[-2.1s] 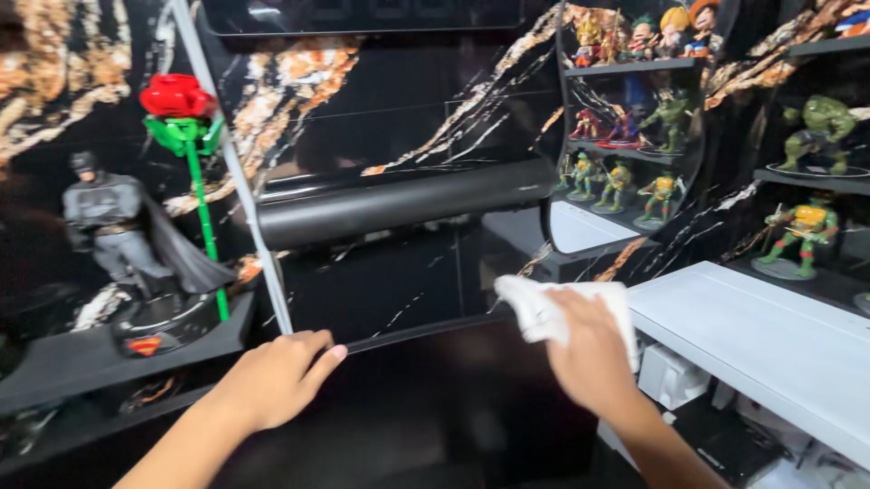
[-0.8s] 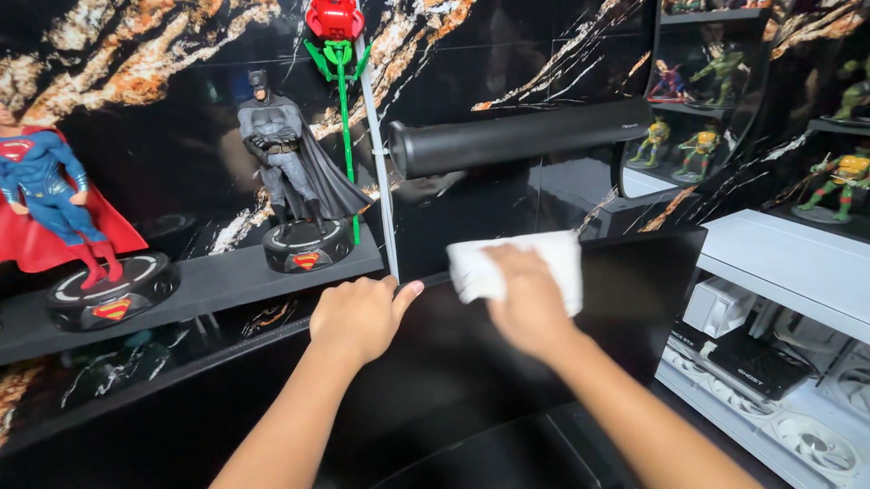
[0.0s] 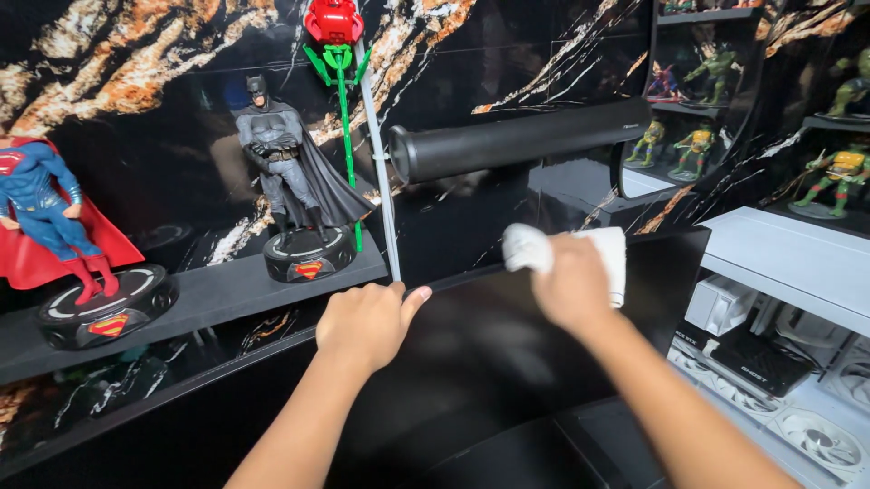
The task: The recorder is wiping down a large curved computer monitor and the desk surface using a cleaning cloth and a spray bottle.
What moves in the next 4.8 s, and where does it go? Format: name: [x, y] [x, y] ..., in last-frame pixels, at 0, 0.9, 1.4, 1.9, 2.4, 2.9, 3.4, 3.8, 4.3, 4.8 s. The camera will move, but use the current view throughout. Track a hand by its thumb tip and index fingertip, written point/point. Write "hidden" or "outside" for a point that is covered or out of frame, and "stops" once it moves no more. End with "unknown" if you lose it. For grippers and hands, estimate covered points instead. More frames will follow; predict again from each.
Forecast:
white cleaning cloth: [568, 258] [549, 259] [485, 285] [504, 279] [504, 279] [564, 264] [640, 246] [690, 248] [524, 282] [647, 246]
left hand: [424, 292]/[393, 306] [426, 296]/[398, 295] [426, 296]/[400, 293] [429, 295]/[400, 294] [429, 294]/[400, 293] [427, 293]/[399, 292] [436, 293]/[408, 286] [432, 302]/[408, 288] [440, 324]/[421, 285] [446, 338]/[411, 301]
right hand: [539, 266]/[534, 252] [516, 265]/[520, 257] [479, 307]/[465, 266] [506, 304]/[488, 259] [497, 310]/[482, 261] [543, 285]/[542, 244] [642, 275]/[634, 231] [678, 278]/[680, 231] [504, 313]/[498, 264] [646, 271]/[640, 231]

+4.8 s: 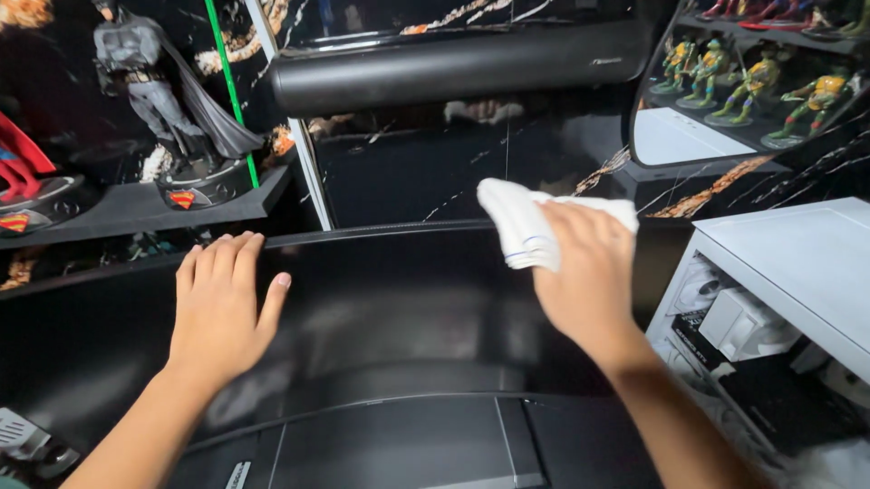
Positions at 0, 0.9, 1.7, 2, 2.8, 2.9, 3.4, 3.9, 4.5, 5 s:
white cleaning cloth: [551, 224] [488, 354] [406, 361] [334, 316] [380, 294] [311, 271] [338, 267] [410, 293] [369, 277] [400, 292]
left hand: [283, 280]/[254, 235] [250, 281]/[250, 224] [235, 283]/[237, 221] [210, 263]/[236, 223] [220, 225]/[250, 213] [219, 224]/[250, 214] [215, 225]/[247, 214] [207, 224]/[240, 212] [211, 230]/[243, 216] [213, 231]/[248, 213]
right hand: [545, 255]/[543, 203] [484, 347]/[488, 342] [391, 330]/[425, 340] [315, 317]/[344, 304] [351, 275]/[400, 299] [279, 281]/[327, 257] [304, 270]/[356, 260] [382, 274]/[431, 298] [339, 281]/[385, 276] [367, 282]/[418, 296]

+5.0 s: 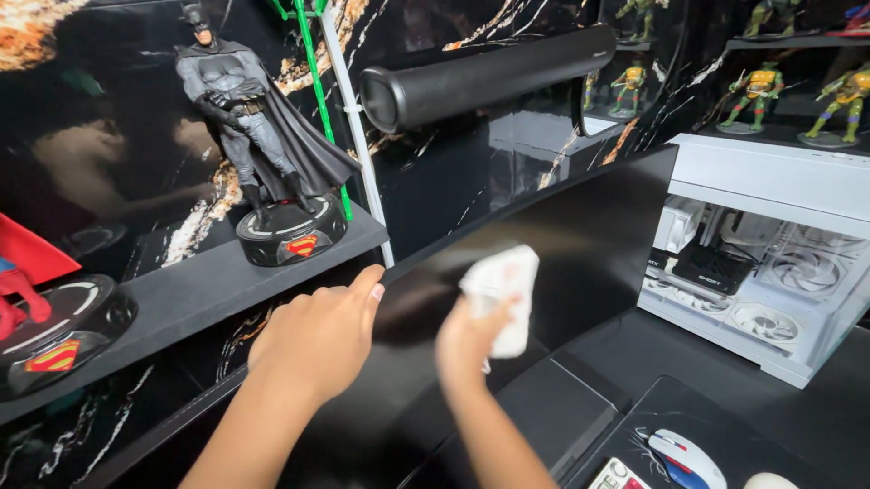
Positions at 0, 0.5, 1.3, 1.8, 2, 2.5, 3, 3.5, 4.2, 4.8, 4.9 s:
white cleaning cloth: [502, 299] [469, 279] [521, 349] [566, 274] [568, 273] [565, 279] [569, 274] [348, 423] [400, 353] [572, 298] [559, 268]
left hand: [373, 294]/[374, 268] [375, 295]/[372, 277] [388, 295]/[383, 271] [483, 283]/[483, 245] [492, 275]/[499, 251] [492, 248]/[489, 247] [427, 275]/[439, 197] [289, 328]/[297, 312] outside/[142, 485] outside outside
right hand: [467, 303]/[517, 296] [449, 310]/[465, 254] [515, 382]/[513, 360] [574, 257]/[557, 247] [575, 256]/[558, 249] [574, 260]/[556, 256] [578, 259]/[563, 247] [438, 410]/[466, 377] [374, 392]/[434, 339] [573, 290]/[556, 276] [532, 277]/[540, 259]

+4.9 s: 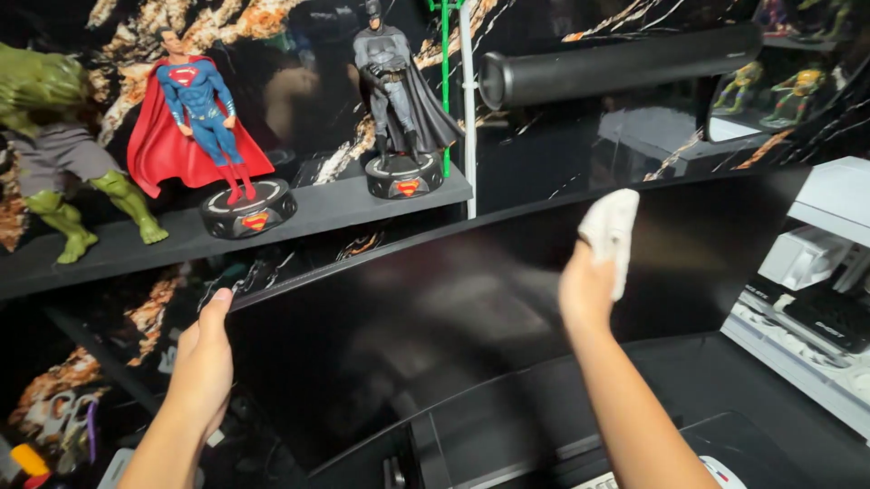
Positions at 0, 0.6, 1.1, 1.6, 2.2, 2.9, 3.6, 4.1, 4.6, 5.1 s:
white cleaning cloth: [608, 238] [389, 387] [567, 260] [338, 454] [340, 300] [448, 443] outside [477, 281] [317, 453] [597, 295]
left hand: [220, 293]/[254, 303] [210, 305]/[237, 308] [182, 325]/[238, 304] [182, 337]/[217, 385] [201, 338]/[253, 368] [219, 368]/[272, 390] [233, 364]/[283, 381] [205, 344]/[229, 383] [239, 345]/[225, 301] [329, 326]/[305, 273]
right hand: [577, 238]/[594, 228] [425, 384]/[421, 367] [528, 264]/[584, 251] outside/[292, 471] [329, 346]/[326, 293] [468, 424]/[467, 422] outside [448, 314]/[461, 291] [345, 428]/[328, 407] [594, 282]/[587, 279]

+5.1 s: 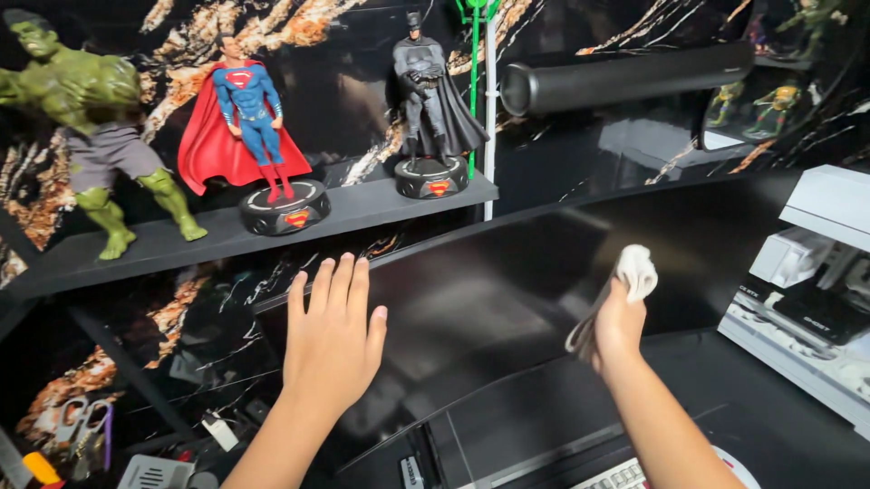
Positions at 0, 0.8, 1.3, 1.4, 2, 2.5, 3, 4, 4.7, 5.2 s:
white cleaning cloth: [618, 292] [542, 395] [519, 338] [427, 376] [602, 335] outside [545, 283] [490, 261] [580, 233] [328, 309]
left hand: [382, 310]/[360, 260] [459, 320]/[455, 271] [454, 333]/[441, 291] [429, 341]/[410, 301] [280, 410]/[297, 416] [296, 407]/[310, 427] [289, 357]/[314, 350] [249, 310]/[292, 307] [250, 316]/[267, 310] [263, 298]/[254, 250]
right hand: [616, 280]/[608, 278] [562, 371]/[549, 373] [491, 353]/[530, 329] [429, 402]/[467, 374] [592, 337]/[593, 324] [423, 427]/[431, 410] [517, 297]/[527, 287] [456, 275]/[468, 248] [548, 221]/[560, 204] [341, 369]/[281, 294]

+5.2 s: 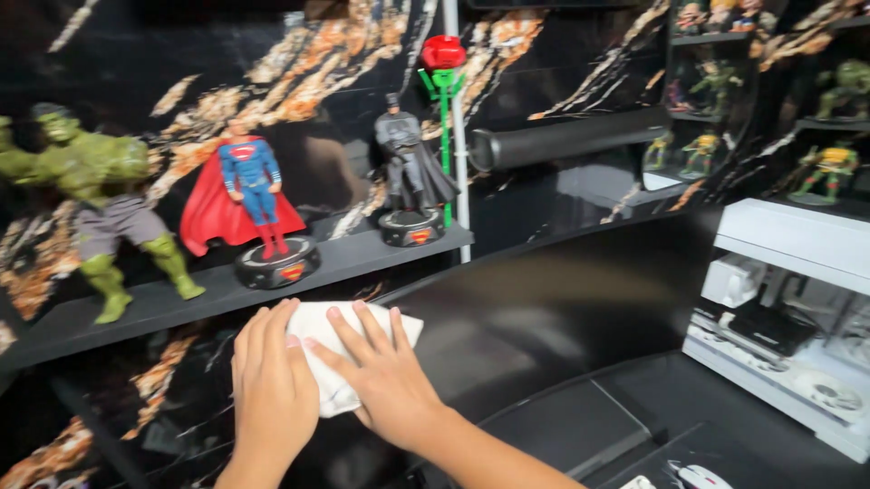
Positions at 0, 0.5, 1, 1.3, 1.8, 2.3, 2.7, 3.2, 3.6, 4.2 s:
white cleaning cloth: [347, 350] [497, 300] [597, 282] [673, 269] [665, 247] [616, 271] [657, 291] [677, 248] [693, 271] [697, 271]
left hand: [293, 345]/[284, 304] [473, 271]/[473, 252] [596, 229]/[574, 231] [608, 225]/[582, 235] [607, 226]/[582, 239] [606, 227]/[583, 237] [646, 224]/[614, 229] stops
right hand: [360, 405]/[307, 340] [496, 320]/[476, 284] [597, 301]/[590, 263] [670, 288]/[687, 250] [665, 267]/[673, 234] [621, 281]/[607, 262] [651, 312]/[661, 283] [657, 257]/[684, 243] [671, 265]/[690, 269] [676, 266]/[676, 265]

